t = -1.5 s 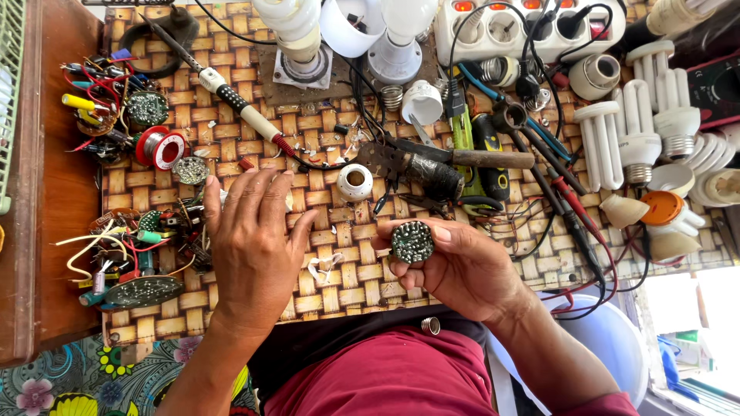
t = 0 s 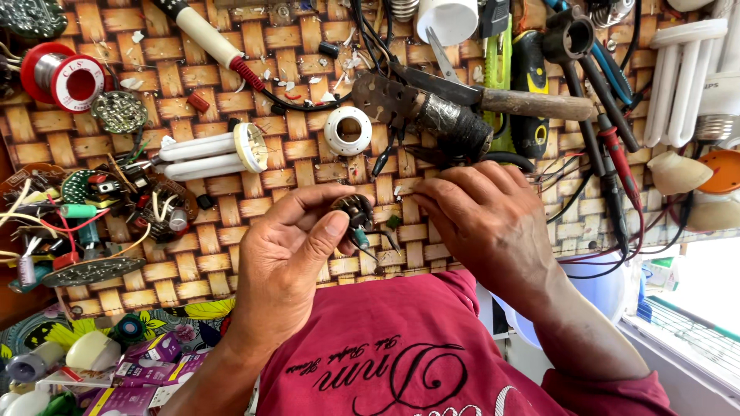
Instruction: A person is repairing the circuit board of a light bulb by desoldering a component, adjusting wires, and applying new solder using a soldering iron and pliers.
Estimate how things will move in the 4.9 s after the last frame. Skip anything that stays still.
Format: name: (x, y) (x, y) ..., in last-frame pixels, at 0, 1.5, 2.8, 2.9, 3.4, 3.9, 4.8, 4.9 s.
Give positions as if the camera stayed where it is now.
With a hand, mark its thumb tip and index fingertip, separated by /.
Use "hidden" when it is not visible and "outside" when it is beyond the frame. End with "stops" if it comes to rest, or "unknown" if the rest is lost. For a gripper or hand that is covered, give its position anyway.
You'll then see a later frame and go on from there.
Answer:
small round green circuit board: (354, 215) (376, 235) (392, 251) (392, 251) (387, 246) (386, 244) (373, 242) (373, 243)
tiny thin wire lead: hidden (402, 212) (411, 236) (411, 236) (407, 225) (407, 224) (397, 235) (397, 236)
left hand: (341, 219)/(349, 193) (373, 246)/(382, 213) (386, 266)/(387, 229) (386, 266)/(387, 233) (379, 258)/(384, 231) (368, 245)/(381, 226) (393, 254)/(365, 208) (394, 253)/(374, 215)
right hand: (411, 196)/(417, 189) (415, 213)/(415, 213) (424, 236)/(421, 232) (421, 238)/(422, 231) (424, 228)/(425, 221) (421, 232)/(419, 226) (413, 238)/(412, 231) (414, 240)/(409, 233)

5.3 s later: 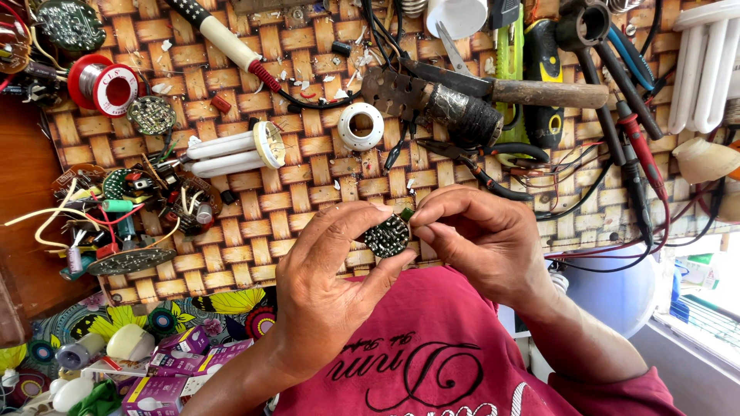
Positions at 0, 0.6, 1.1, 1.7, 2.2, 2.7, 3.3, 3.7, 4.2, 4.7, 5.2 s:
small round green circuit board: (386, 236) (387, 239) (385, 244) (393, 247) (404, 253) (407, 258) (408, 258) (409, 255) (408, 251) (372, 232) (325, 230)
left hand: (409, 252)/(386, 212) (410, 253)/(388, 212) (410, 256)/(389, 217) (413, 265)/(401, 230) (392, 257)/(405, 235) (393, 258)/(412, 237) (396, 263)/(396, 245) (401, 263)/(401, 245) (405, 268)/(405, 243) (392, 245)/(370, 221) (349, 237)/(318, 216)
right hand: (427, 230)/(420, 223) (427, 232)/(423, 226) (425, 243)/(421, 236) (422, 243)/(421, 238) (429, 244)/(427, 240) (427, 242)/(425, 240) (426, 245)/(424, 242) (426, 243)/(424, 240) (427, 239)/(425, 238) (418, 217)/(415, 212) (376, 210)/(373, 202)

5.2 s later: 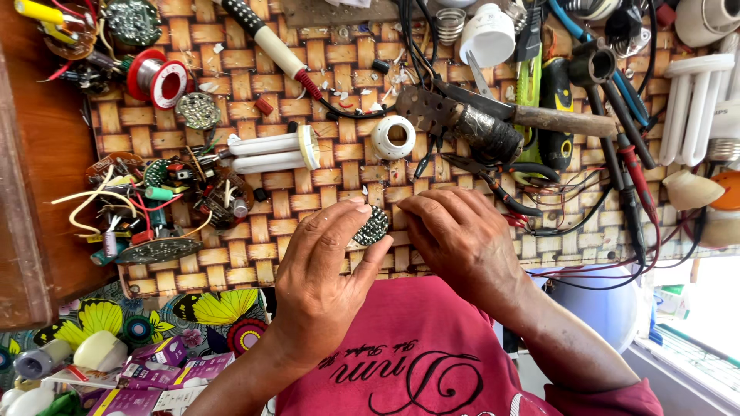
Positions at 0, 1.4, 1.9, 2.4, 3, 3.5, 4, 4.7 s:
small round green circuit board: (369, 226) (272, 217) (247, 247) (244, 249) (261, 238) (272, 236) (269, 243) (191, 261)
soldering iron with white and black handle: (234, 6) (234, 6) outside outside (430, 51) (445, 139) (434, 167) (440, 191)
left hand: (389, 235)/(366, 213) (253, 233)/(253, 213) (210, 248)/(234, 230) (210, 254)/(229, 239) (232, 245)/(249, 230) (241, 242)/(254, 226) (239, 247)/(251, 233) (225, 273)/(183, 274)
right hand: (407, 214)/(405, 206) (275, 81)/(277, 55) (238, 42)/outside (313, 72)/(304, 3) (374, 103)/(380, 54) (412, 168)/(418, 127) (411, 198)/(396, 142) (403, 223)/(408, 180)

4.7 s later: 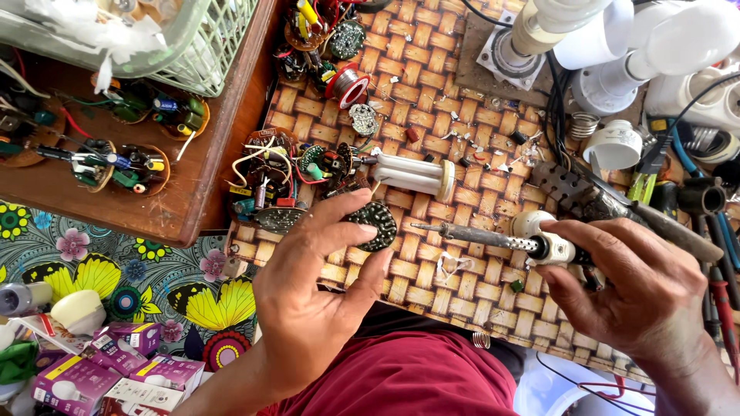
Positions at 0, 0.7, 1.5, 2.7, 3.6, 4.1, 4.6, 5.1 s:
soldering iron with white and black handle: (564, 251) (543, 249) (540, 251) (536, 254) (534, 253) (530, 252) (538, 244) (542, 239)
left hand: (386, 249)/(369, 234) (380, 241)/(365, 251) (391, 248)/(367, 253) (384, 251)/(353, 278) (385, 250)/(354, 279) (385, 245)/(355, 278) (387, 245)/(383, 234) (386, 242)/(386, 229)
right hand: (543, 263)/(549, 230) (523, 260)/(532, 226) (519, 261)/(527, 230) (513, 261)/(530, 238) (511, 263)/(528, 237) (505, 260)/(525, 235) (511, 251)/(536, 220) (513, 242)/(545, 223)

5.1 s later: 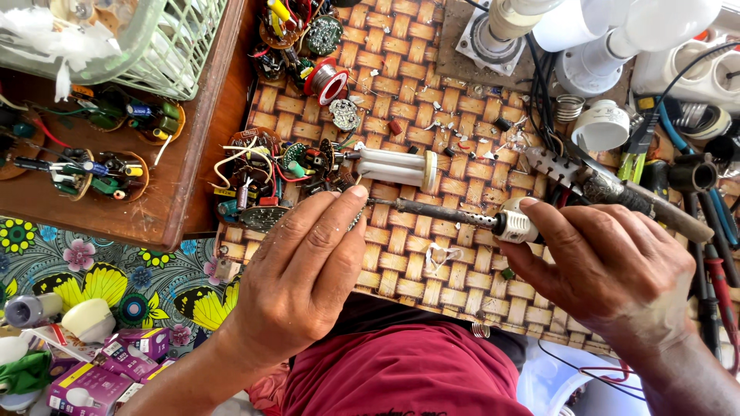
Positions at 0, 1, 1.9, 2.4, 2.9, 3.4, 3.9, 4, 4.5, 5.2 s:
small round green circuit board: (355, 215) (320, 197) (324, 210) (407, 240) (459, 249) (459, 252) (462, 256) (463, 257) (463, 258) (465, 269)
soldering iron with white and black handle: (527, 228) (537, 218) (419, 62) (454, 121) stops
left hand: (361, 238)/(362, 225) (341, 210)/(326, 214) (345, 226)/(319, 227) (423, 262)/(402, 251) (468, 266)/(457, 256) (472, 269)/(457, 260) (474, 269)/(464, 253) (475, 269)/(465, 252) (471, 265)/(470, 238) (477, 271)/(477, 249)
right hand: (497, 232)/(527, 211) (502, 229)/(539, 199) (425, 82)/(430, 50) (503, 123)/(497, 124) (510, 263)/(501, 252) (494, 257)/(496, 250) (505, 258)/(503, 244) (507, 257)/(505, 249) (499, 252)/(506, 256) (498, 251)/(507, 259)

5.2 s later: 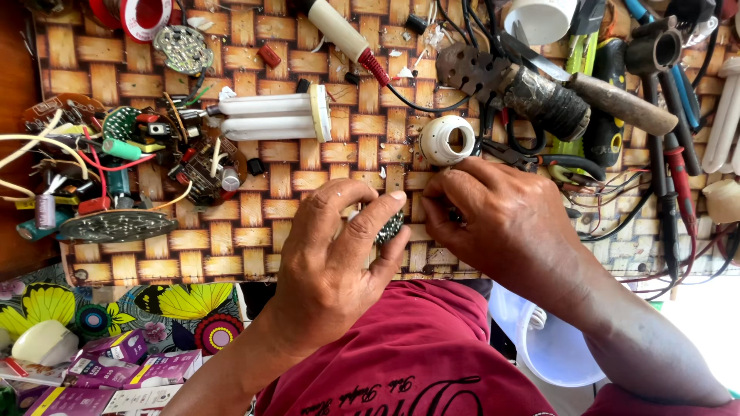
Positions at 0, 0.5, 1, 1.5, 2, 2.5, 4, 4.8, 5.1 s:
small round green circuit board: (387, 225) (380, 218) (376, 229) (374, 224) (384, 225) (383, 236) (381, 242) (382, 246) (384, 247)
tiny thin wire lead: hidden (425, 207) (428, 228) (422, 222) (418, 222) (406, 220) (398, 223) stops
left hand: (405, 223)/(397, 198) (417, 212)/(414, 202) (421, 228)/(425, 223) (414, 223)/(419, 222) (410, 248)/(391, 183) (408, 242)/(385, 217) (410, 246)/(380, 221) (412, 252)/(378, 226) (407, 252)/(382, 226)
right hand: (431, 189)/(443, 197) (425, 205)/(439, 201) (426, 236)/(444, 218) (424, 229)/(436, 221) (429, 224)/(441, 226) (414, 223)/(423, 221) (401, 224)/(413, 222) (400, 228)/(411, 229) (405, 228)/(417, 229)

